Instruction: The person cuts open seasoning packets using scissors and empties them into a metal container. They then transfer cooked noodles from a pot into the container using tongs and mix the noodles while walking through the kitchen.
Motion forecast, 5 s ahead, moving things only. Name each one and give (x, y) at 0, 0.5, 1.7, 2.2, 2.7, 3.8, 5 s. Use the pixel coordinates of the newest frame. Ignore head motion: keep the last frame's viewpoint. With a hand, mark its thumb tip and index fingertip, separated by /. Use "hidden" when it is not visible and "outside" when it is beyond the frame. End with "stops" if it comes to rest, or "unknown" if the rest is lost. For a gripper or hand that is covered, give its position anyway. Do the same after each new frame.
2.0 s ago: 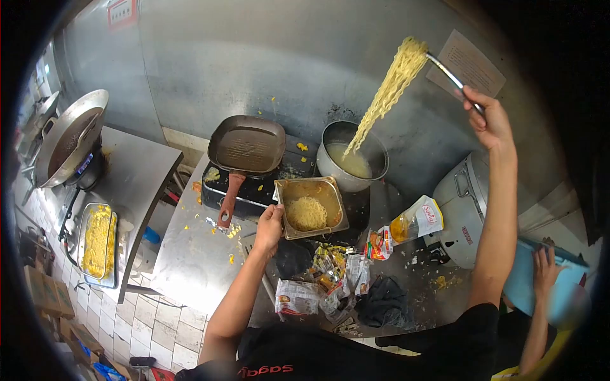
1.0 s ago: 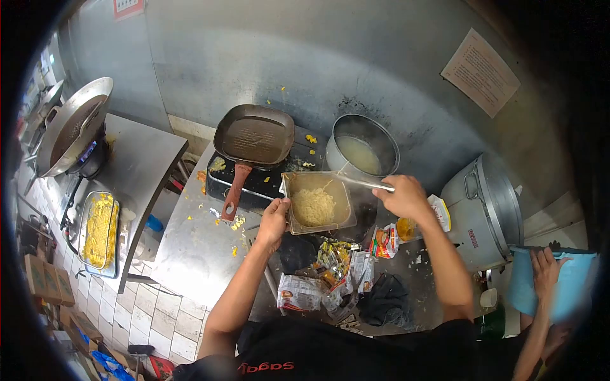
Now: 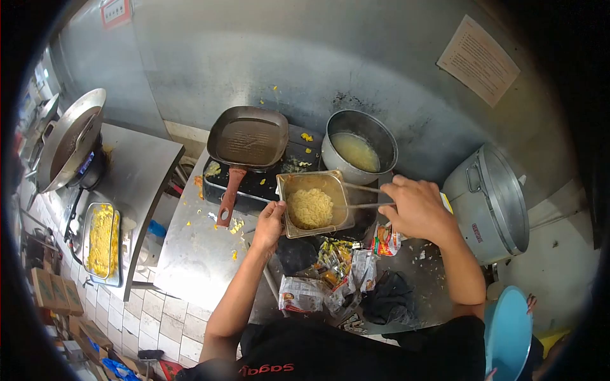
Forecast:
metal tongs: (367, 196) (387, 152) (357, 152) (371, 133) (423, 93) (381, 157) (362, 147)
right hand: (386, 211)/(389, 192) (402, 154)/(405, 144) (367, 153)/(369, 154) (389, 140)/(384, 144) (444, 111)/(435, 112) (391, 158)/(399, 154) (369, 151)/(376, 145)

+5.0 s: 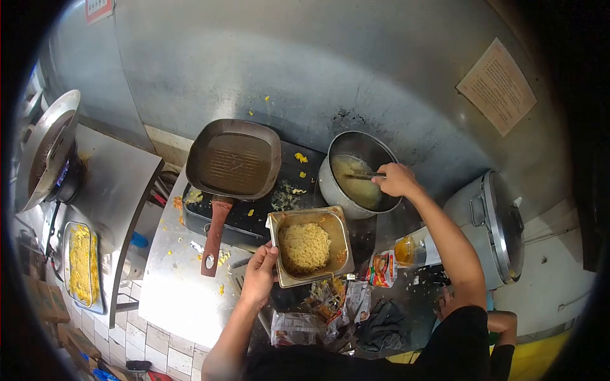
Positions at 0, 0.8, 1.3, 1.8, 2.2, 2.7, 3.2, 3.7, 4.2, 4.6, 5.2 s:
metal tongs: (366, 176) (366, 187) (379, 171) (412, 158) (463, 132) (412, 195) (411, 175) (373, 181) (369, 186) (363, 193) (378, 176)
left hand: (273, 247)/(280, 255) (274, 246)/(280, 255) (271, 240)/(275, 252) stops
right hand: (374, 183)/(381, 175) (376, 186)/(376, 193) (394, 174)/(389, 183) (426, 165)/(417, 173) (479, 151)/(468, 155) (445, 208)/(439, 208) (431, 191)/(438, 179) (382, 186)/(392, 181) (377, 192)/(376, 183) (374, 196)/(373, 196) (393, 179)/(386, 186)

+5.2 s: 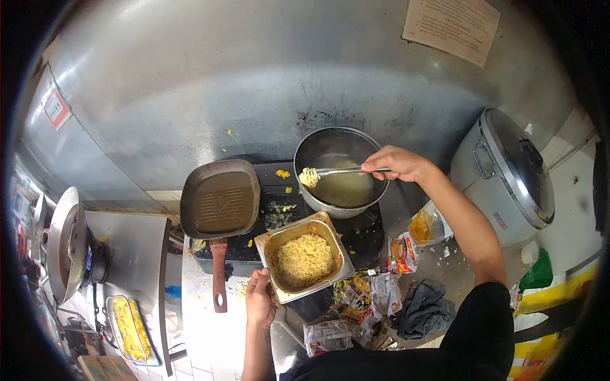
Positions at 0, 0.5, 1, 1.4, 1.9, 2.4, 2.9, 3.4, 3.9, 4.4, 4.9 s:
metal tongs: (349, 170) (377, 138) (366, 162) (354, 222) (332, 221) (318, 278) (374, 170) (353, 169) (345, 180) (346, 183) (346, 174)
right hand: (365, 168)/(363, 176) (401, 138)/(390, 148) (423, 158)/(408, 159) (383, 239)/(388, 220) (363, 235)/(361, 230) (360, 288)/(353, 276) (388, 176)/(400, 164) (363, 174)/(369, 163) (358, 181)/(355, 173) (358, 181)/(357, 180) (374, 168)/(371, 174)

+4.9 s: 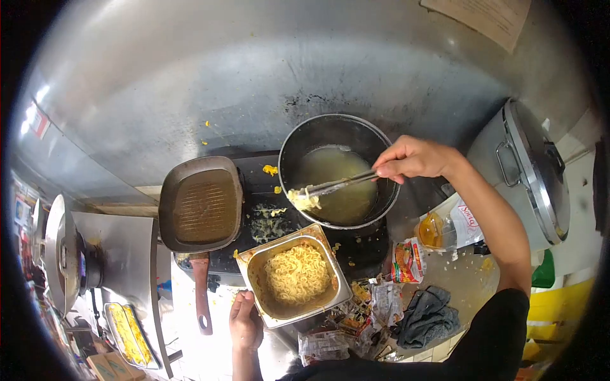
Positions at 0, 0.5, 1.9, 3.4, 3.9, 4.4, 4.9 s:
metal tongs: (345, 182) (346, 296) (365, 195) (366, 223) (356, 284) (326, 263) (319, 314)
cooked yellow noodles: (297, 273) (287, 282) (296, 271) (293, 277) (289, 281) (286, 284) (286, 286)
right hand: (382, 176)/(377, 182) (391, 290)/(380, 272) (385, 194)/(397, 184) (406, 221)/(399, 212) (389, 303)/(391, 277) (378, 284)/(364, 264) (360, 327)/(352, 313)

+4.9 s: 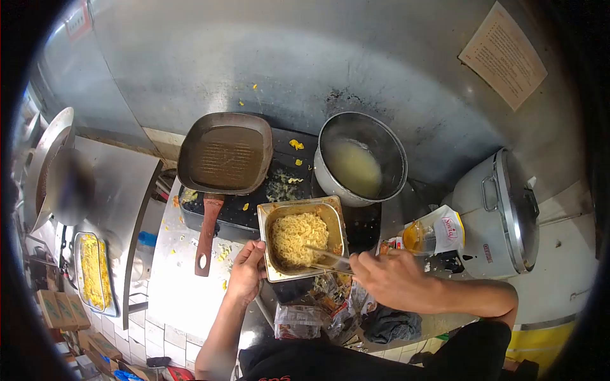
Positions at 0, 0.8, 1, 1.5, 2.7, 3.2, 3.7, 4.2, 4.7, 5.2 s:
metal tongs: (335, 262) (380, 162) (368, 164) (362, 170) (396, 194) (403, 163) (377, 170) (399, 177) (372, 191) (351, 241)
right hand: (367, 278)/(364, 263) (392, 170)/(400, 163) (383, 171)/(386, 161) (378, 170)/(377, 165) (429, 193)/(420, 181) (424, 178)/(422, 157) (401, 177)/(398, 168) (426, 193)/(425, 176) (404, 214)/(398, 196) (386, 255)/(387, 248)

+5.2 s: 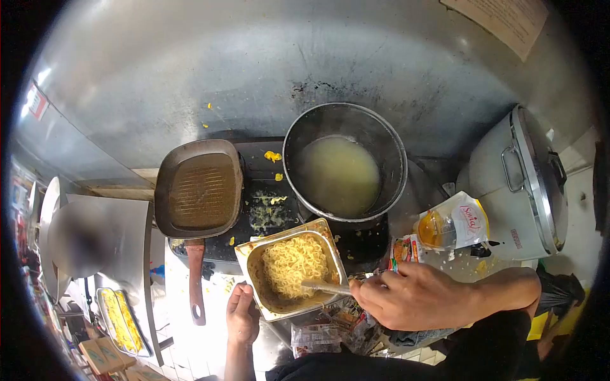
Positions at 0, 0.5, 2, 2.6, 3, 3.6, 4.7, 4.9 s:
metal tongs: (334, 288) (386, 156) (368, 221) (397, 177) (363, 175) (345, 176) (388, 229) (346, 285)
left hand: (247, 288)/(252, 291) (246, 285)/(250, 286) (245, 285)/(251, 287) (245, 286)/(251, 289) (240, 284)/(247, 279) (239, 283)/(244, 276) (246, 283)/(250, 285) (246, 284)/(251, 286)
right hand: (380, 299)/(381, 292) (405, 163)/(415, 150) (422, 221)/(419, 201) (435, 205)/(436, 171) (394, 175)/(378, 160) (365, 165)/(366, 155) (451, 219)/(441, 201) (395, 281)/(396, 268)

